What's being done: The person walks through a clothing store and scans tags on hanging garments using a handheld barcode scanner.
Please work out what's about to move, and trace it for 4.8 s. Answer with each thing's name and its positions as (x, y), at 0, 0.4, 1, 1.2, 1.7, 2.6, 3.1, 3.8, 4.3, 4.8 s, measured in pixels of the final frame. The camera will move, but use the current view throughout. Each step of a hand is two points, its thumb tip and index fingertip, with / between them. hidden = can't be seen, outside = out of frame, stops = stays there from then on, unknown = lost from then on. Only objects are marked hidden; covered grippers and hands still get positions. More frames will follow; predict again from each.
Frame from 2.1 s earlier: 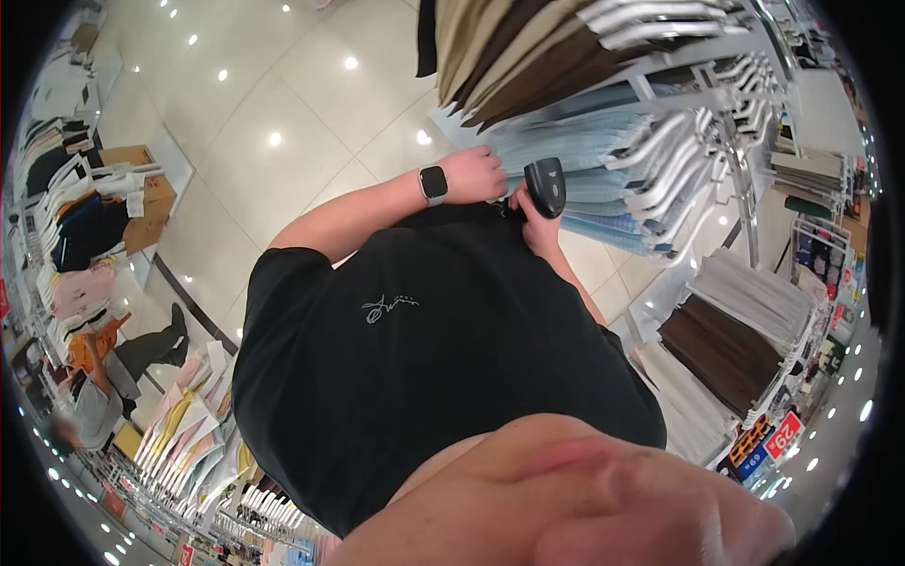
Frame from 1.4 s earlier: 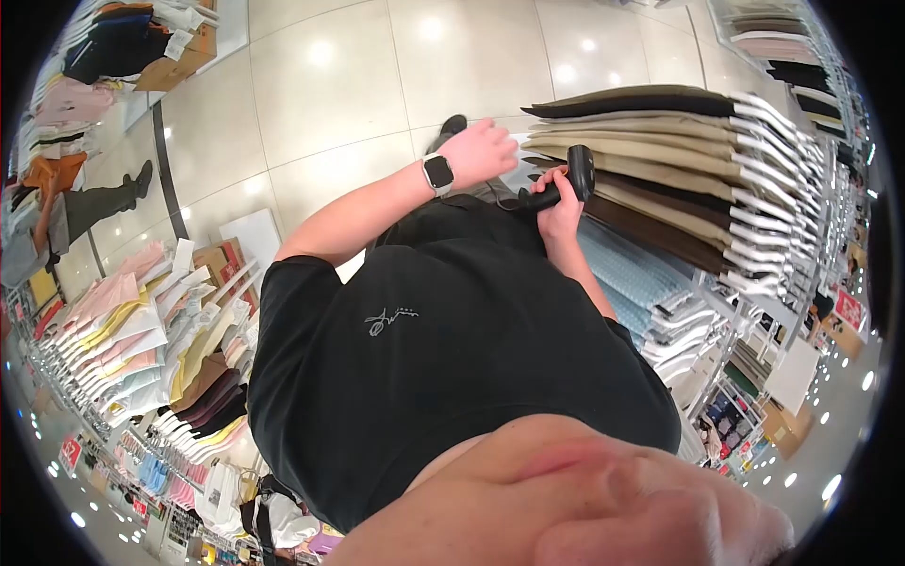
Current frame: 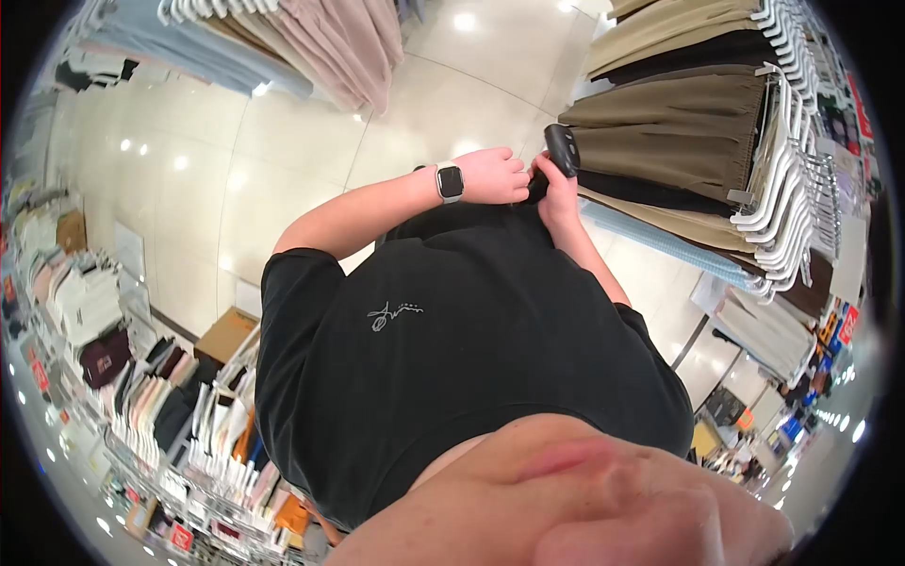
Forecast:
black handheld barcode scanner: (556, 157) (556, 125) (612, 25) (620, 7) outside outside outside outside hidden hidden
left hand: (509, 191)/(512, 189) (514, 151)/(515, 147) (601, 38)/(606, 28) (610, 18)/(613, 20) outside outside outside outside unknown
right hand: (539, 159)/(543, 158) (537, 126)/(541, 122) (605, 28)/(608, 24) (613, 5)/(606, 2) outside outside outside outside unknown

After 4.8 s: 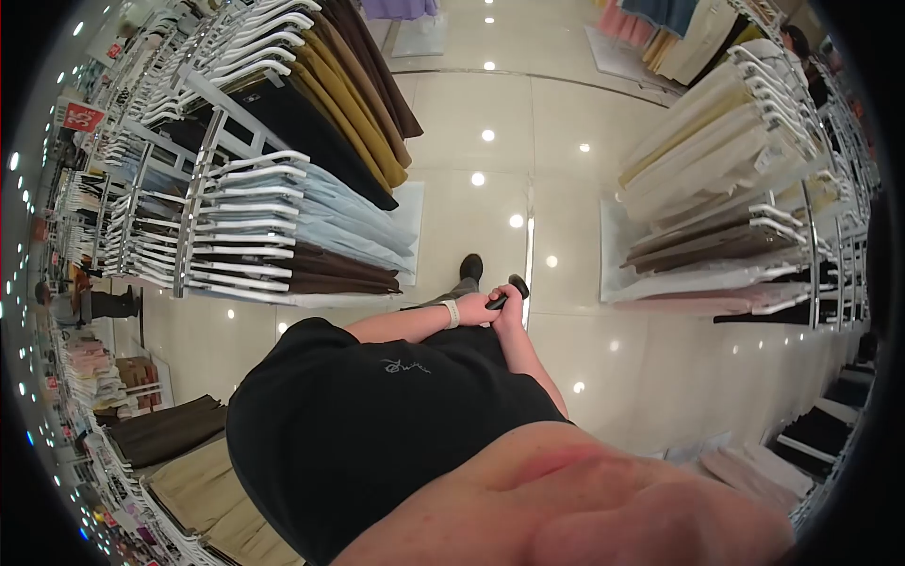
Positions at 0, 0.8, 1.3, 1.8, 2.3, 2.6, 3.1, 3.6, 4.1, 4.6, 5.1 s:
black handheld barcode scanner: (509, 293) (516, 140) (539, 66) (509, 36) outside outside outside outside outside outside outside
left hand: (503, 314)/(489, 316) (514, 159)/(504, 169) (544, 86)/(536, 87) (520, 56)/(514, 58) (483, 12)/(480, 13) (465, 3)/(460, 5) outside/(448, 3) outside/(449, 2) outside/(449, 3) outside/(446, 3) outside/(405, 8)
right hand: (501, 286)/(502, 290) (509, 137)/(513, 141) (533, 63)/(537, 64) (503, 38)/(504, 38) outside outside outside outside outside outside outside

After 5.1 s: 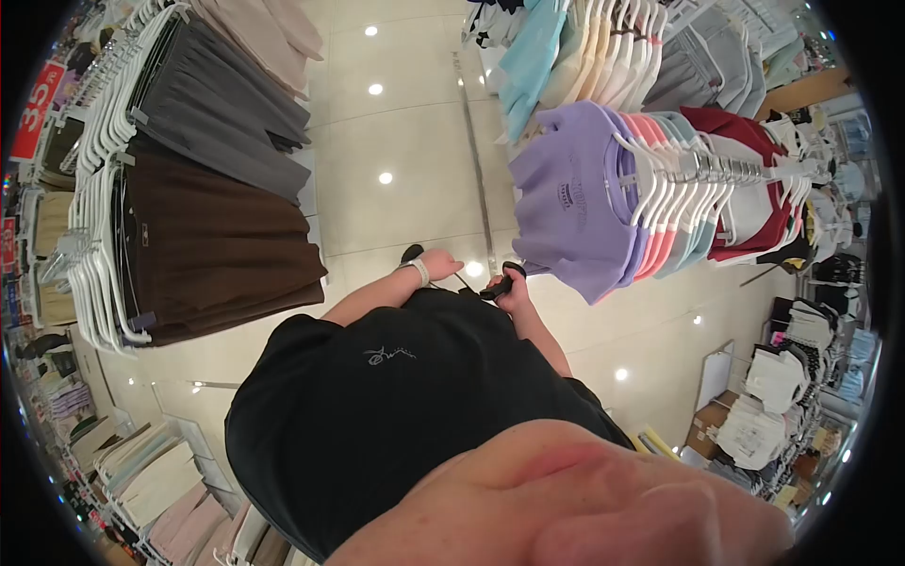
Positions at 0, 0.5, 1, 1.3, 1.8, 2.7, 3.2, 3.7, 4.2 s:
black handheld barcode scanner: (505, 282) (490, 202) (505, 157) (508, 174) (498, 180) (504, 183) (513, 189) (519, 208) (521, 212)
left hand: (462, 264)/(448, 273) (464, 220)/(453, 232) (466, 179)/(476, 187) (463, 196)/(473, 195) (461, 196)/(470, 206) (463, 200)/(466, 215) (463, 211)/(471, 215) (468, 221)/(469, 229) (471, 234)/(471, 238)
right hand: (506, 267)/(502, 276) (493, 189)/(487, 190) (489, 176)/(493, 137) (482, 185)/(487, 171) (474, 203)/(485, 183) (460, 212)/(486, 186) (464, 213)/(483, 191) (515, 210)/(507, 194) (566, 217)/(532, 182)

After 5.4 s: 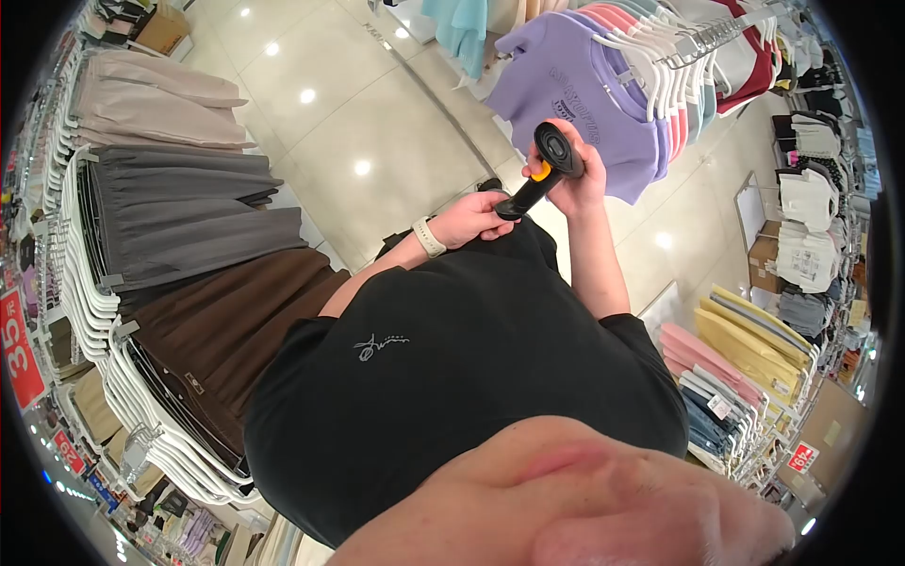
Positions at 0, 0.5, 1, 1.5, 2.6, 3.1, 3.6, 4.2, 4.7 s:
black handheld barcode scanner: (544, 170) (546, 173) (543, 172) (520, 149) (512, 140) (512, 94) (539, 64) (537, 57) (549, 65)
left hand: (511, 216)/(517, 220) (513, 224)/(513, 234) (512, 221)/(511, 230) (503, 211)/(503, 223) (501, 186)/(504, 199) (505, 125)/(516, 130) (532, 93)/(541, 100) (531, 78)/(532, 82) (546, 85)/(546, 86)
right hand: (582, 142)/(546, 122) (581, 141)/(545, 129) (577, 137)/(542, 127) (538, 137)/(508, 144) (511, 126)/(499, 132) (515, 114)/(498, 106) (549, 74)/(528, 75) (542, 70)/(539, 67) (554, 78)/(547, 73)

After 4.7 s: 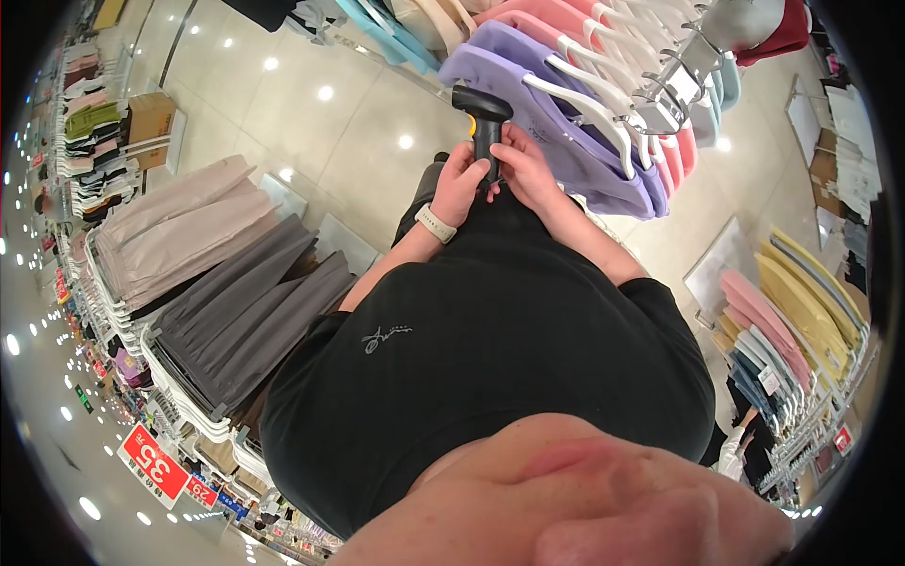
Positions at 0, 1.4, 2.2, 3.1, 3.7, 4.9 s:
black handheld barcode scanner: (485, 129) (499, 133) (498, 130) (496, 131) (498, 135) (506, 145)
left hand: (486, 162)/(490, 157) (499, 173)/(514, 148) (486, 166)/(507, 144) (484, 154)/(496, 136) (492, 165)/(496, 150) (497, 156)/(511, 167)
right hand: (494, 149)/(487, 139) (521, 144)/(518, 129) (510, 151)/(524, 123) (501, 155)/(506, 134) (491, 158)/(499, 142) (502, 150)/(496, 144)

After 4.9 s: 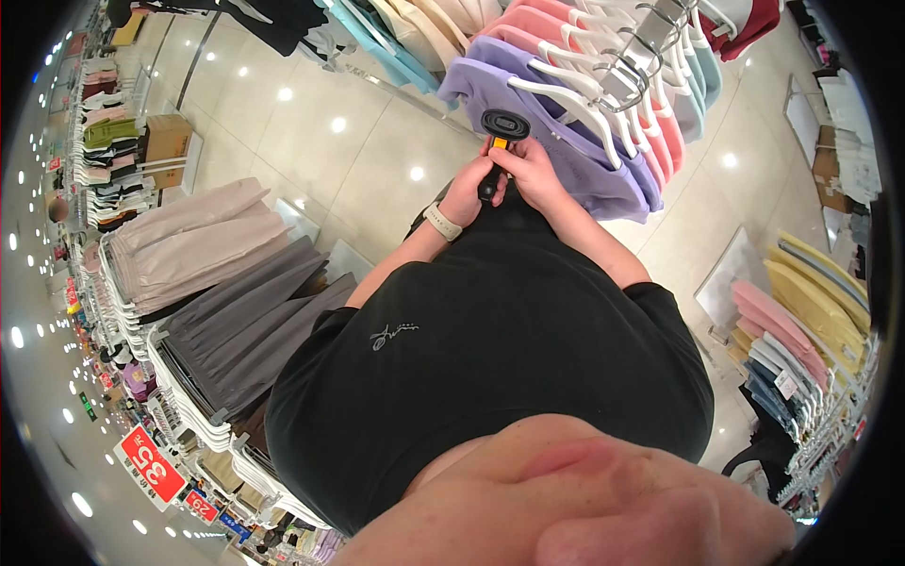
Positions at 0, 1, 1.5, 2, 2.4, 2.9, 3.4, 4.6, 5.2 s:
black handheld barcode scanner: (498, 147) (460, 137) (383, 127) (317, 133) (332, 128) (383, 111) (413, 83) (398, 52) (375, 55)
left hand: (489, 159)/(504, 169) (463, 172)/(464, 185) (371, 151)/(375, 167) (311, 154)/(315, 170) (321, 145)/(327, 165) (366, 129)/(364, 149) (393, 102)/(397, 121) (384, 75)/(394, 91) (380, 93)/(389, 97)
right hand: (493, 150)/(488, 147) (449, 140)/(453, 144) (368, 135)/(369, 128) (306, 136)/(310, 138) (322, 126)/(327, 127) (374, 106)/(375, 109) (398, 81)/(401, 80) (382, 57)/(375, 52) (352, 64)/(351, 58)

